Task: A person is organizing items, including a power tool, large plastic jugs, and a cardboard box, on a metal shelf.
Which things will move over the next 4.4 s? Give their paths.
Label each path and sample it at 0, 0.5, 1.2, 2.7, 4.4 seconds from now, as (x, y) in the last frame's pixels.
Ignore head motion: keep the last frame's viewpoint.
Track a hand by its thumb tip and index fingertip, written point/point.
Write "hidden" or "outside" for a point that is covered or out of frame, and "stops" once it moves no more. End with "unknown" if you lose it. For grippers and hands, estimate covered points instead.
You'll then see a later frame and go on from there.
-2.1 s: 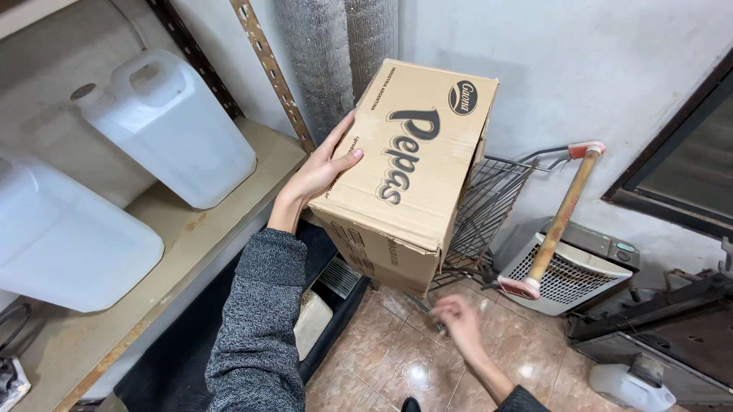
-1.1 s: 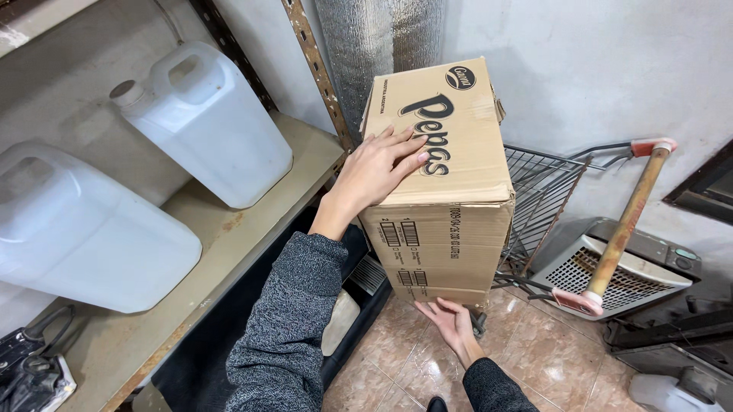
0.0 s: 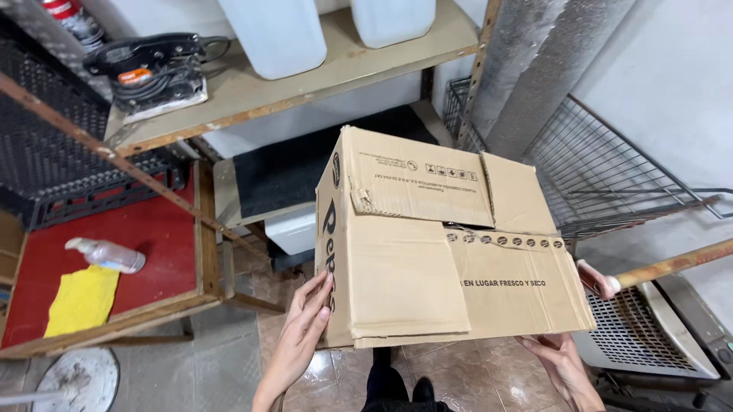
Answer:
small Pepas cardboard box: (441, 240) (389, 252) (342, 183) (320, 168) (331, 170)
left hand: (325, 310)/(333, 277) (320, 349)/(287, 302) (296, 257)/(275, 252) (253, 194)/(259, 209) outside
right hand: (522, 343)/(525, 313) (472, 311)/(496, 305) (416, 232)/(426, 198) (377, 161)/(393, 171) (465, 361)/(466, 351)

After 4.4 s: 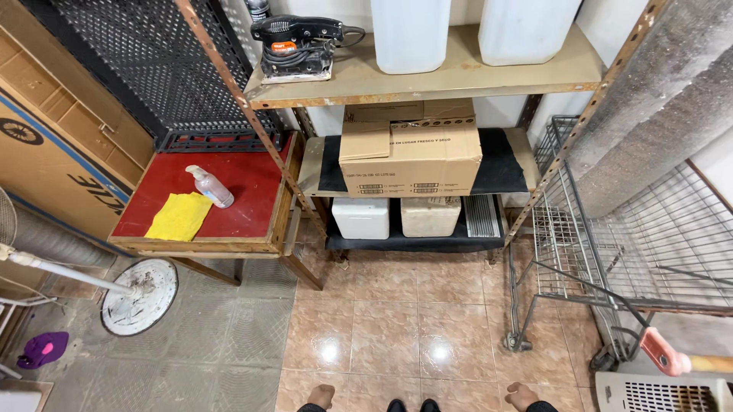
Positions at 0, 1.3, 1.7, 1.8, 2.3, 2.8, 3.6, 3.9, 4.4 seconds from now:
left hand: (342, 380)/(344, 388) (344, 377)/(351, 379) (345, 380)/(351, 383) (345, 380)/(351, 383) (348, 382)/(354, 386) (353, 390)/(359, 395) (344, 250)/(344, 252) (342, 171)/(334, 175) (350, 147)/(340, 153)
right hand: (489, 384)/(492, 376) (479, 390)/(478, 388) (481, 394)/(479, 392) (481, 395)/(479, 392) (483, 395)/(482, 392) (485, 397)/(484, 393) (473, 243)/(478, 243) (482, 160)/(494, 169) (468, 145)/(483, 150)

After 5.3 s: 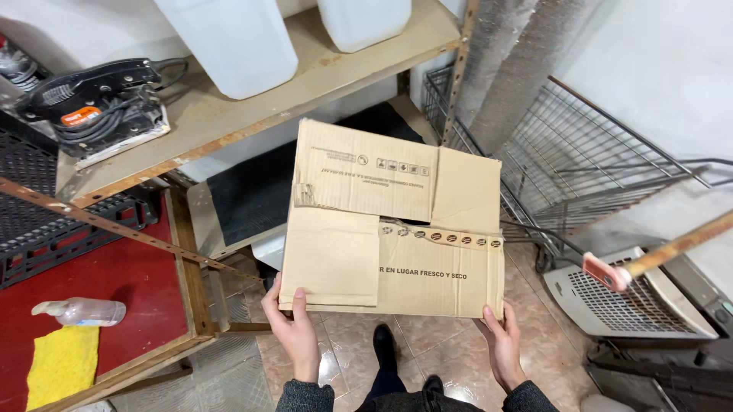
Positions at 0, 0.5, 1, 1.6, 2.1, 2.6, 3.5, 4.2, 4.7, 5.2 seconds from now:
small Pepas cardboard box: (395, 223) (494, 131) (539, 99) (569, 57) (578, 89) (571, 98) (675, 46) (586, 131) (564, 150) (575, 132)
left hand: (299, 290)/(281, 277) (459, 215)/(449, 179) (513, 154)/(516, 120) (536, 159)/(548, 126) (475, 59)/(483, 26) (497, 58)/(516, 40) (591, 27)/outside (557, 115)/(563, 94) (540, 140)/(541, 117) (530, 149)/(534, 124)
right hand: (486, 307)/(487, 295) (500, 279)/(497, 269) (491, 242)/(488, 235) (599, 122)/(666, 118) (627, 128)/(699, 121) (636, 140)/(665, 126) (705, 96)/outside (604, 145)/(623, 164) (573, 158)/(594, 181) (584, 158)/(623, 159)

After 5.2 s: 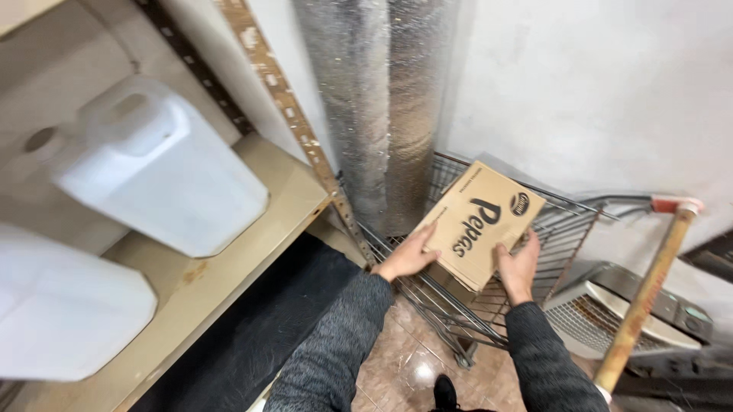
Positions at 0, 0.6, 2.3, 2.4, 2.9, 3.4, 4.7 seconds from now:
small Pepas cardboard box: (475, 229) (437, 281) stops
large Pepas cardboard box: hidden outside hidden hidden (674, 409) (542, 197) (522, 216)
left hand: (444, 257)/(437, 225) outside unknown
right hand: (495, 243)/(528, 230) (262, 228)/(265, 164) unknown

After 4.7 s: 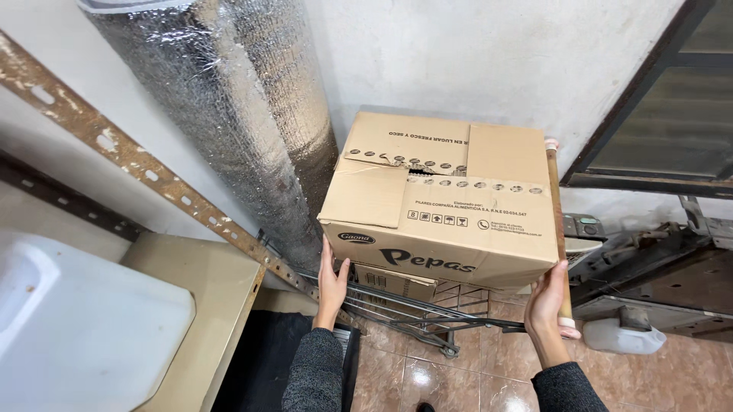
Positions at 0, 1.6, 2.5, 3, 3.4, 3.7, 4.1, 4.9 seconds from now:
translucent white plastic jug: hidden hidden hidden hidden (142, 344) (356, 167) (374, 89) (360, 78)

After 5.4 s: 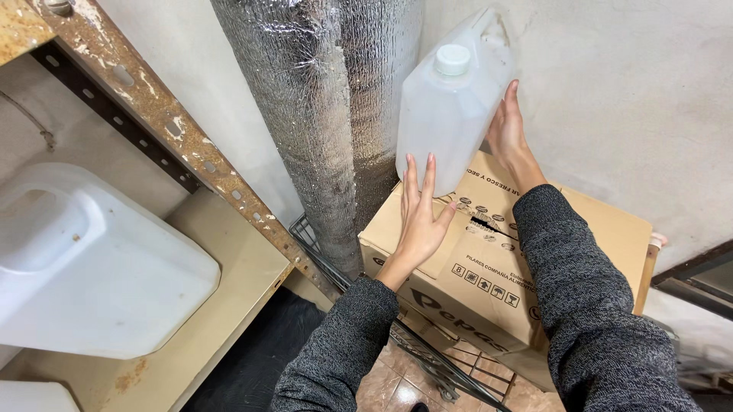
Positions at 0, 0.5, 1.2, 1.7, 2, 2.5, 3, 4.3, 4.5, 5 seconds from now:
translucent white plastic jug: (452, 109) (441, 115) (419, 120) stops
translucent white plastic jug: (34, 397) (34, 397) (34, 397) (34, 397) (34, 397) outside (81, 361) (525, 129) (504, 129) (494, 133)
left hand: (454, 204)/(432, 152) (438, 244)/(419, 190) outside outside outside outside outside (527, 271)/(514, 209) (512, 257)/(496, 198) (505, 257)/(492, 202)
right hand: (517, 74)/(480, 78) (562, 72)/(532, 75) outside/(329, 409) outside outside outside outside (614, 159)/(577, 104) (582, 147)/(546, 99) (573, 156)/(541, 100)

